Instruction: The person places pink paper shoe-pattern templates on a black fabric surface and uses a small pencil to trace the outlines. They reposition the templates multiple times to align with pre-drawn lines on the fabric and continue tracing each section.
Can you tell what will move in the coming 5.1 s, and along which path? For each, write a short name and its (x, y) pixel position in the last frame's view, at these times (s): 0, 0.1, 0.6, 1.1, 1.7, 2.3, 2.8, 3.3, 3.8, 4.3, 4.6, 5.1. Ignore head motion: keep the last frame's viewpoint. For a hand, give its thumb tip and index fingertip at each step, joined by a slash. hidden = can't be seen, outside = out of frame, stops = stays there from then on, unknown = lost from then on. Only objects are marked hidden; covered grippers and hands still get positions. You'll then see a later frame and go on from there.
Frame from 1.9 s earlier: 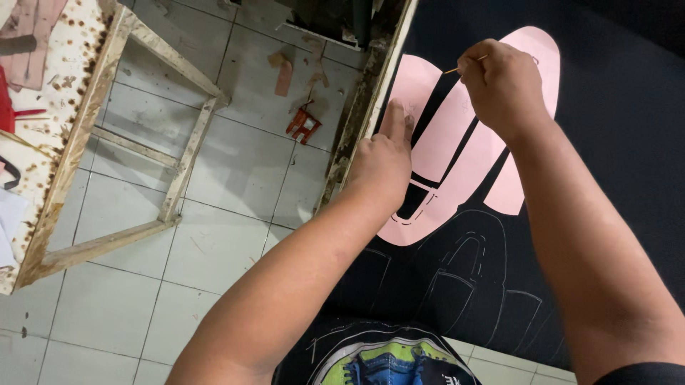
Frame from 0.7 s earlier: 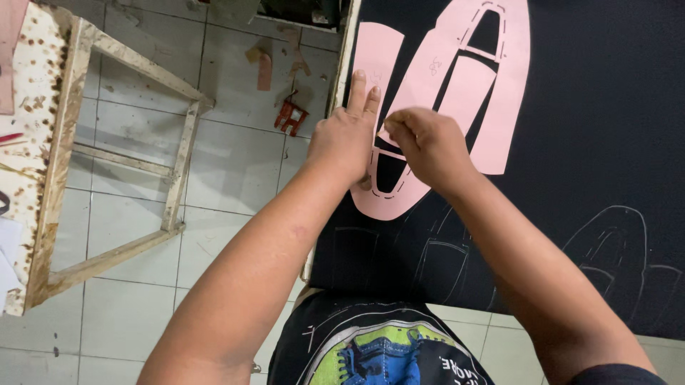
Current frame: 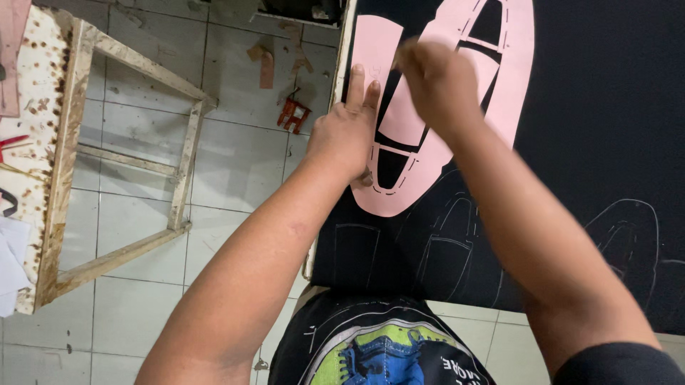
small thin yellow pencil: (395, 134) (396, 136) (401, 144) (403, 148) (393, 197) (411, 174) (399, 197) (403, 152) (446, 159) (436, 157) (436, 137) (445, 119)
left hand: (358, 173)/(376, 77) (362, 158)/(378, 71) (357, 185)/(372, 81) (363, 188)/(372, 83) (359, 188)/(371, 84) (362, 190)/(372, 84) (362, 186)/(372, 83) (366, 187)/(372, 84) (359, 185)/(367, 87) (361, 148)/(357, 104) (361, 147)/(352, 103) (379, 188)/(419, 156)
right hand: (389, 42)/(391, 44) (382, 104)/(382, 103) (396, 146)/(396, 139) (396, 152)/(395, 147) (390, 198)/(386, 191) (407, 170)/(410, 170) (394, 197)/(396, 194) (400, 153)/(399, 146) (439, 157)/(435, 154) (427, 156)/(426, 154) (431, 135)/(434, 135) (441, 111)/(443, 109)

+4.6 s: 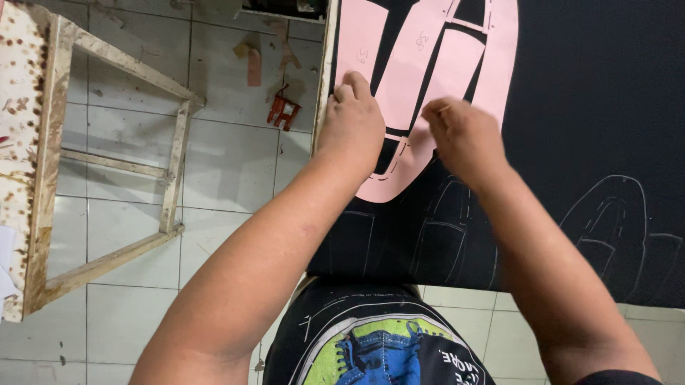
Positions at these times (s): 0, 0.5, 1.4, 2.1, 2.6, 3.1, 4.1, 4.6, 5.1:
small thin yellow pencil: (430, 113) (438, 94) (455, 57) (467, 23) (489, 36) (505, 46) (456, 134) (437, 160) (417, 193)
left hand: (354, 127)/(343, 81) (375, 169)/(413, 134) (359, 174)/(418, 131) (358, 179)/(415, 134) (369, 173)/(414, 132) (356, 177)/(414, 132) (371, 174)/(412, 134) (366, 173)/(410, 130) (359, 173)/(413, 131)
right hand: (425, 111)/(428, 111) (435, 86)/(437, 84) (443, 52)/(441, 56) (451, 14)/(449, 20) (476, 30)/(476, 31) (490, 33)/(491, 40) (452, 131)/(454, 130) (433, 160)/(436, 155) (412, 197)/(412, 192)

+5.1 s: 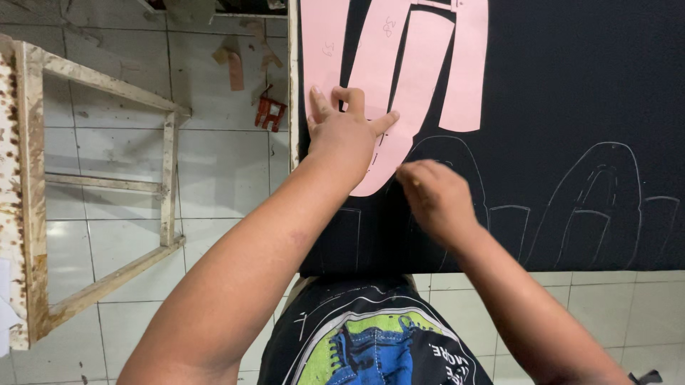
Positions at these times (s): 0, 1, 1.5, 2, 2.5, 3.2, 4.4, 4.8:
small thin yellow pencil: (405, 175) (374, 195) (373, 176) (371, 156) (369, 137) hidden (365, 154) (363, 167)
left hand: (345, 162)/(395, 112) (353, 163)/(353, 78) (335, 128)/(345, 76) (332, 117)/(353, 88) (346, 154)/(342, 108) (345, 159)/(345, 105) (340, 163)/(338, 106) (341, 161)/(340, 104)
right hand: (400, 180)/(400, 175) (372, 203)/(371, 197) (335, 163)/(338, 159) (346, 184)/(348, 180) (368, 141)/(366, 132) (351, 139)/(349, 133) (361, 158)/(361, 151) (360, 173)/(363, 168)

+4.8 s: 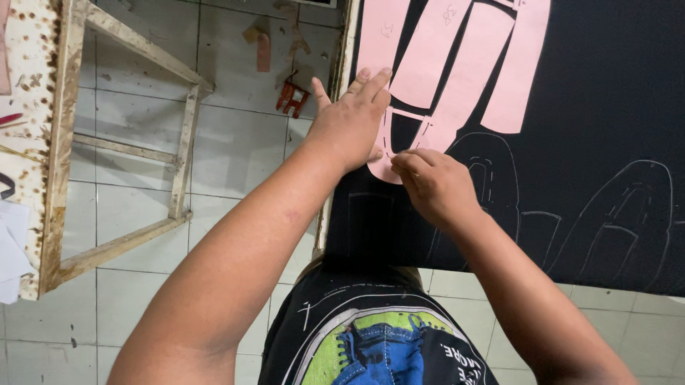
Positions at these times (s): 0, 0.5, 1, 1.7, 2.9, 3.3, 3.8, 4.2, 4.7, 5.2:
small thin yellow pencil: (400, 161) (428, 158) (431, 163) (446, 153) (447, 130) (472, 123) (463, 130) (417, 113) (406, 117) (523, 98)
left hand: (375, 154)/(383, 98) (377, 148)/(386, 99) (386, 146)/(389, 99) (391, 153)/(391, 101) (394, 156)/(394, 100) (393, 156)/(392, 99) (391, 157)/(390, 100) (396, 153)/(389, 91) (390, 138)/(388, 95) (387, 157)/(387, 93)
right hand: (396, 167)/(400, 163) (419, 162)/(419, 155) (419, 164)/(422, 160) (433, 154)/(435, 148) (441, 132)/(444, 128) (458, 123)/(453, 124) (451, 125)/(452, 123) (407, 115)/(404, 109) (398, 116)/(399, 112) (485, 106)/(547, 87)

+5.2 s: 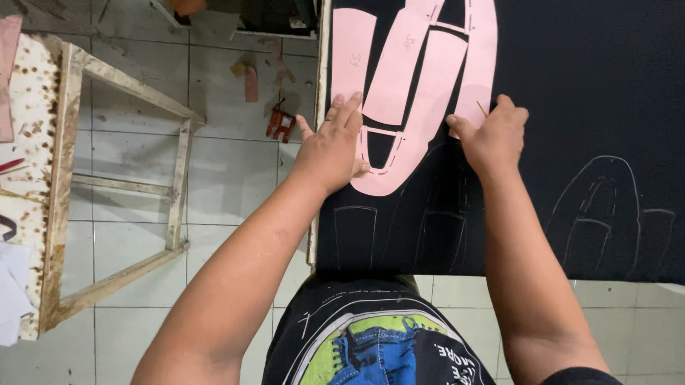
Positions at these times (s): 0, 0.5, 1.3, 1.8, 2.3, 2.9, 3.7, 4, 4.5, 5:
small thin yellow pencil: (483, 109) (503, 67) outside outside hidden hidden (517, 127) (509, 126) (496, 124) (490, 127)
pink U-shaped paper template marked 39: (430, 103) (430, 103) (430, 103) (430, 103) (430, 103) (525, 12) (470, 76) (467, 71) stops
pink U-shaped paper template marked 38: (408, 44) outside outside outside outside outside outside outside outside hidden
left hand: (365, 172)/(358, 113) (356, 166)/(344, 110) (348, 173)/(339, 149) (350, 188)/(329, 151) (351, 190)/(330, 154) (352, 181)/(314, 143) (371, 158)/(358, 115) (368, 148)/(353, 110) (358, 133)/(351, 110) (356, 133)/(348, 114)
right hand: (449, 118)/(502, 98) outside outside outside outside outside (477, 135)/(473, 131) (470, 128)/(474, 126) (467, 120)/(470, 118) (465, 124)/(471, 121)

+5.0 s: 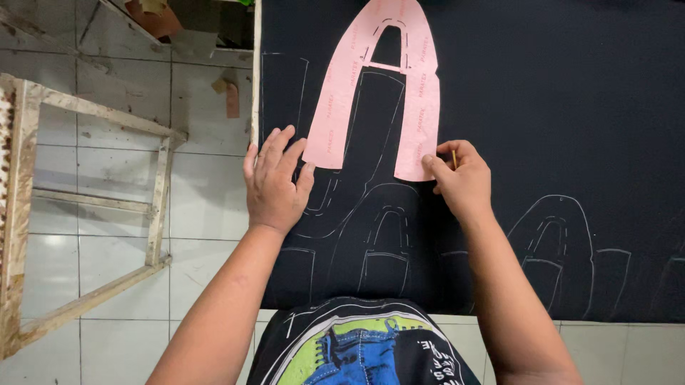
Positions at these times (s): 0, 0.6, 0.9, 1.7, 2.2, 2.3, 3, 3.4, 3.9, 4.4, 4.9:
small thin yellow pencil: (454, 159) (453, 161) (454, 162) (453, 166) (451, 166) (451, 166) (448, 162) (450, 175) (453, 176) stops
right hand: (427, 157)/(435, 153) (425, 158)/(436, 154) (426, 159)/(437, 153) (427, 160)/(436, 155) (425, 160)/(435, 155) (426, 159)/(434, 155) (423, 165)/(438, 158) (427, 180)/(435, 153) (428, 180)/(435, 155) stops

